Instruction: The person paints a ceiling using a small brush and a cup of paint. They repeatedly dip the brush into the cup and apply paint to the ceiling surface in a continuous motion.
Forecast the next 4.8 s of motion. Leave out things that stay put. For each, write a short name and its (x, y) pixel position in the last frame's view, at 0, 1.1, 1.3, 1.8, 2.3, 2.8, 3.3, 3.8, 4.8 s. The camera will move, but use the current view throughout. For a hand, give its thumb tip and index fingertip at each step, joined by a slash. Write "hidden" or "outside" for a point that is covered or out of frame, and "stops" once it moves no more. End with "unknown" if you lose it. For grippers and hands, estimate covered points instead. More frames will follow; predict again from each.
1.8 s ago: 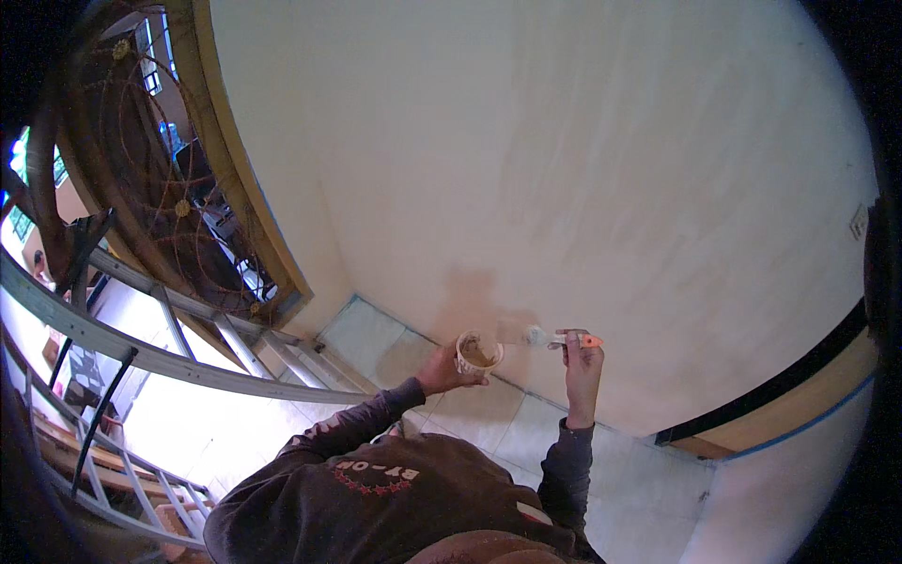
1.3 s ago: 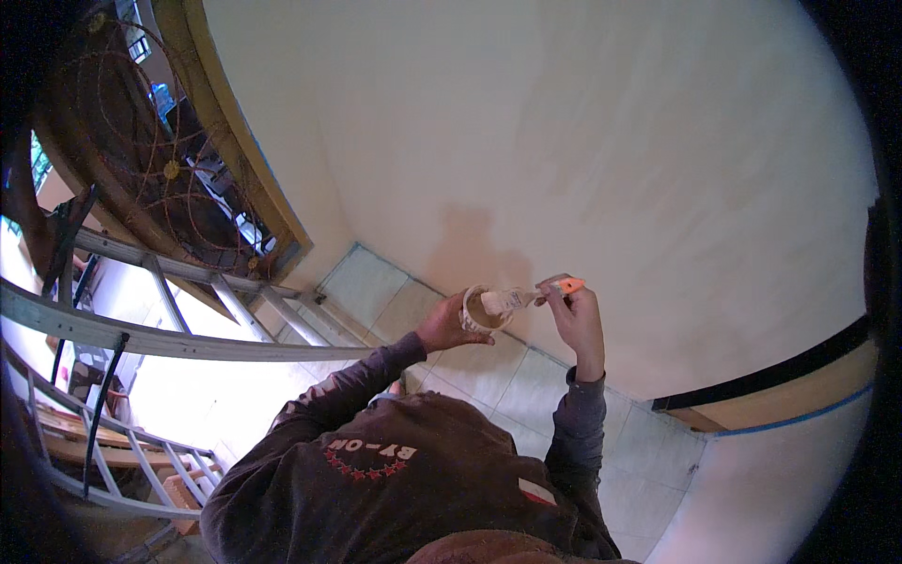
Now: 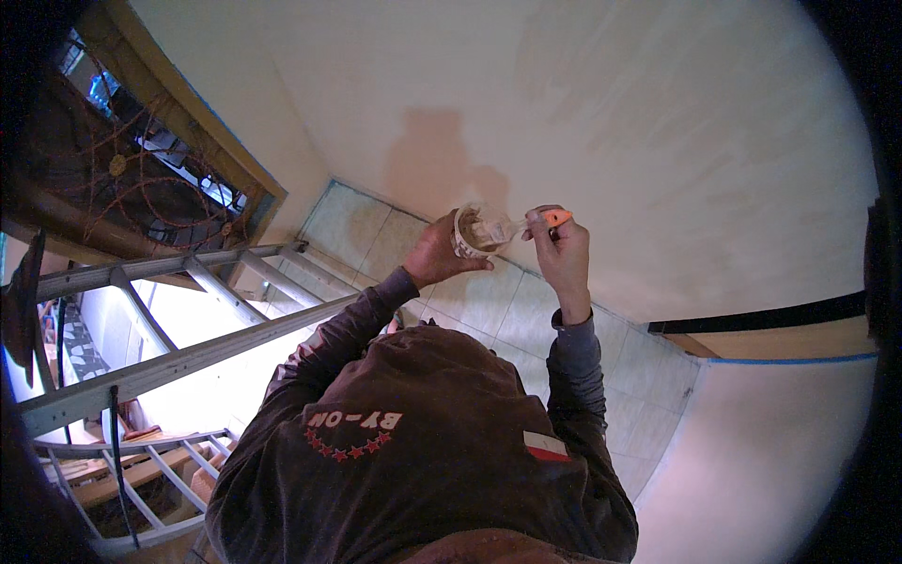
small plastic paint cup: (481, 231) (454, 193) (450, 185) (446, 169) (450, 152) (434, 154) (413, 165) (410, 163) (451, 142)
paintbrush with orange handle: (521, 227) (513, 195) (509, 187) (502, 182) (503, 158) (483, 149) (458, 150) (463, 152) (500, 84)
left hand: (491, 269)/(476, 212) (466, 223)/(450, 178) (461, 213)/(447, 172) (457, 198)/(445, 160) (464, 179)/(451, 144) (449, 178)/(432, 145) (429, 187)/(407, 153) (427, 186)/(408, 152) (462, 161)/(444, 136)
right hand: (532, 214)/(531, 220) (529, 185)/(526, 192) (527, 180)/(523, 187) (523, 178)/(518, 181) (520, 153)/(512, 157) (500, 142)/(495, 148) (473, 142)/(470, 149) (478, 142)/(474, 153) (503, 86)/(506, 80)

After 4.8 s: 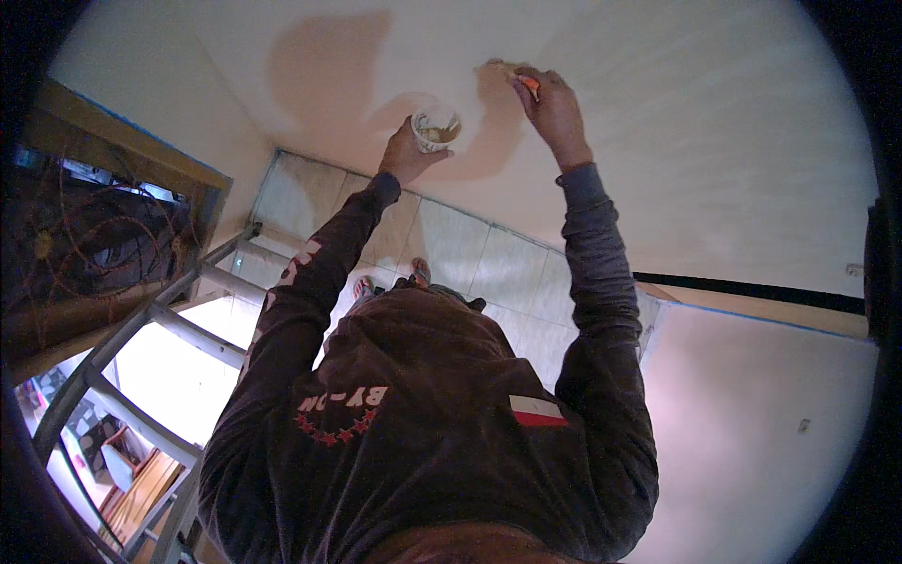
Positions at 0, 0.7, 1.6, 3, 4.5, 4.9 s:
small plastic paint cup: (435, 128) (402, 172) (388, 181) (331, 212) (350, 213) (345, 214)
paintbrush with orange handle: (514, 76) (539, 86) (560, 15) (461, 51) (451, 76) (499, 11)
left hand: (450, 154)/(424, 119) (420, 195)/(394, 160) (407, 208)/(376, 167) (355, 235)/(323, 198) (374, 238)/(348, 199) (367, 240)/(340, 199)
right hand: (519, 81)/(522, 70) (534, 90)/(536, 82) (554, 21)/(565, 19) (458, 57)/(461, 51) (451, 75)/(455, 70) outside

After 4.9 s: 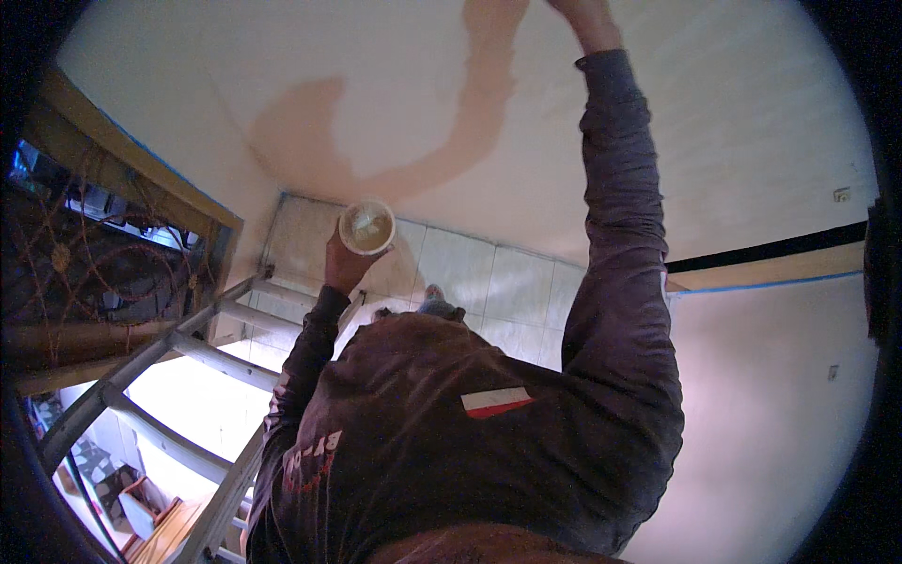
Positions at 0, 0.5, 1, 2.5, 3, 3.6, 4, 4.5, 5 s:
small plastic paint cup: (366, 227) (371, 225) (385, 221) (388, 223) (366, 211) (355, 203) (361, 206) (384, 200) (392, 209)
paintbrush with orange handle: (482, 29) outside outside outside outside outside (478, 93) (470, 123) (518, 71)
left hand: (390, 249)/(361, 214) (393, 246)/(365, 212) (402, 244)/(373, 209) (418, 241)/(385, 207) (391, 234)/(363, 198) (379, 230)/(357, 192) (383, 230)/(360, 193) (401, 226)/(379, 182) (409, 235)/(388, 191)
right hand: outside outside outside (513, 13)/outside outside (522, 24)/(524, 1) (484, 91)/(484, 89) (493, 99)/(485, 110) (542, 75)/(529, 72)

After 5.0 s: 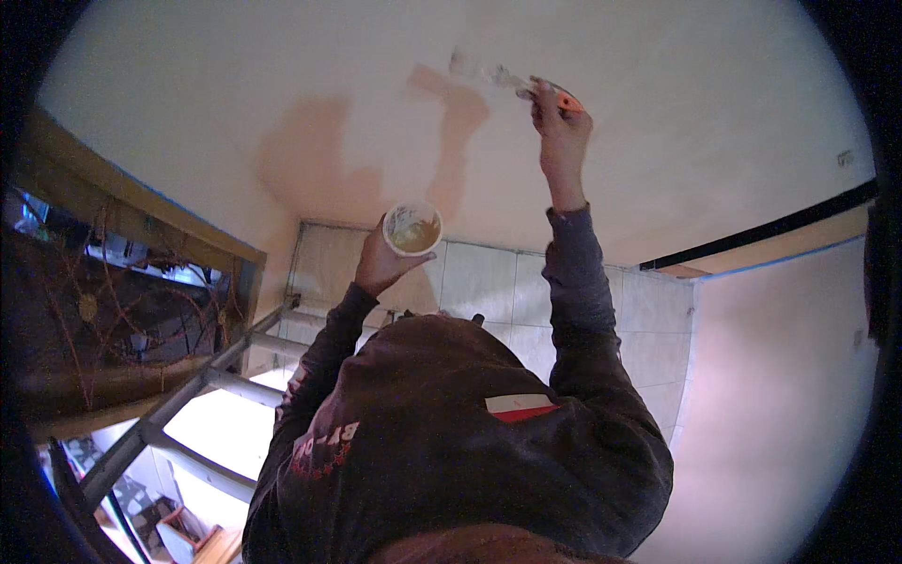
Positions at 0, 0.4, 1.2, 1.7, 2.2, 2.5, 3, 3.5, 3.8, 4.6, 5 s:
small plastic paint cup: (411, 230) (401, 225) (401, 226) (425, 218) (433, 214) (429, 207) (431, 164) (474, 84) (465, 107) (433, 155) (427, 158)
paintbrush with orange handle: (517, 83) (445, 15) (464, 130) (431, 204) (450, 194) (480, 177) (518, 110) hidden hidden outside outside
left hand: (431, 254)/(406, 213) (424, 253)/(397, 216) (421, 250)/(395, 211) (441, 245)/(421, 199) (446, 242)/(425, 195) (445, 237)/(420, 193) (450, 194)/(425, 154) (494, 118)/(460, 77) (487, 138)/(455, 97) (454, 185)/(424, 148) (449, 192)/(420, 153)
right hand: (541, 84)/(528, 83) (457, 22)/(455, 12) (466, 105)/(469, 115) (427, 208)/(432, 199) (452, 186)/(458, 187) (491, 152)/(488, 166) (553, 99)/(538, 114) outside unknown

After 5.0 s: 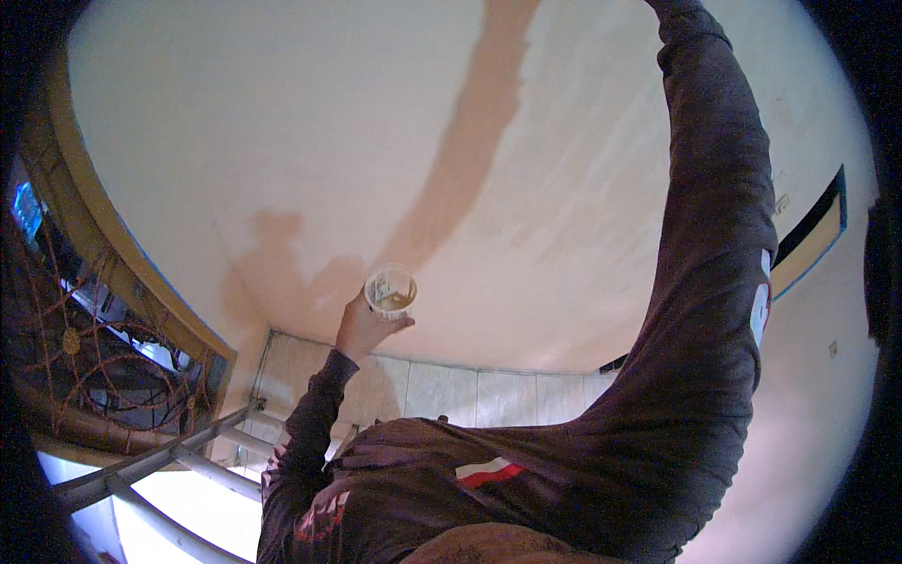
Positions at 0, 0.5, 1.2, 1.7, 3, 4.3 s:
small plastic paint cup: (390, 292) (386, 304) (387, 319) stops
paintbrush with orange handle: (526, 12) outside outside (568, 23) hidden hidden
left hand: (409, 322)/(385, 286) (409, 334)/(384, 296) (409, 346)/(391, 312) stops
right hand: outside outside outside (582, 9)/(575, 15) outside outside

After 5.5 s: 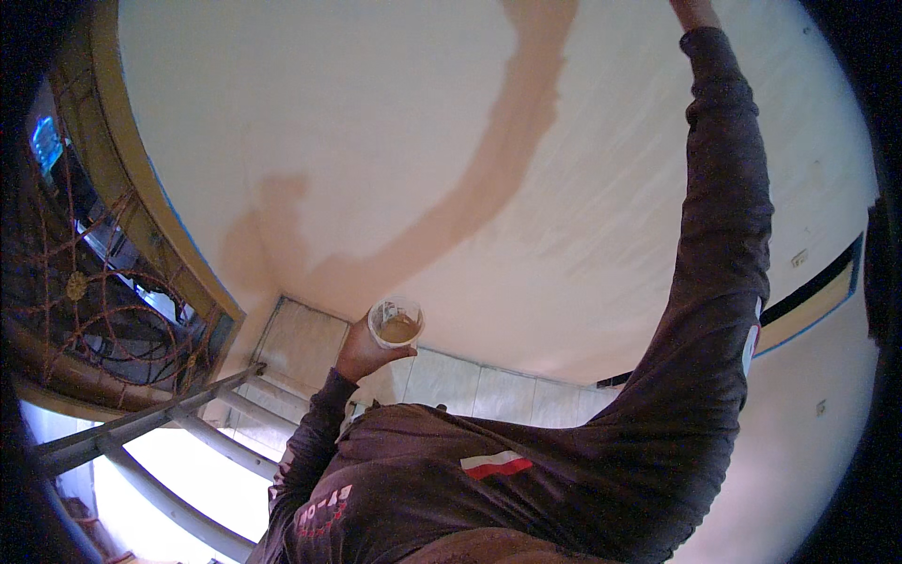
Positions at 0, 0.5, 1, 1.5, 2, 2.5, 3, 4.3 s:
paintbrush with orange handle: hidden (505, 127) (565, 54) (547, 84) (529, 116) (563, 60) (497, 152) (512, 66)
right hand: outside (509, 157)/(505, 132) (566, 54)/(563, 52) outside (528, 141)/(530, 118) (563, 63)/(561, 58) (495, 150)/(496, 148) (507, 72)/(510, 69)

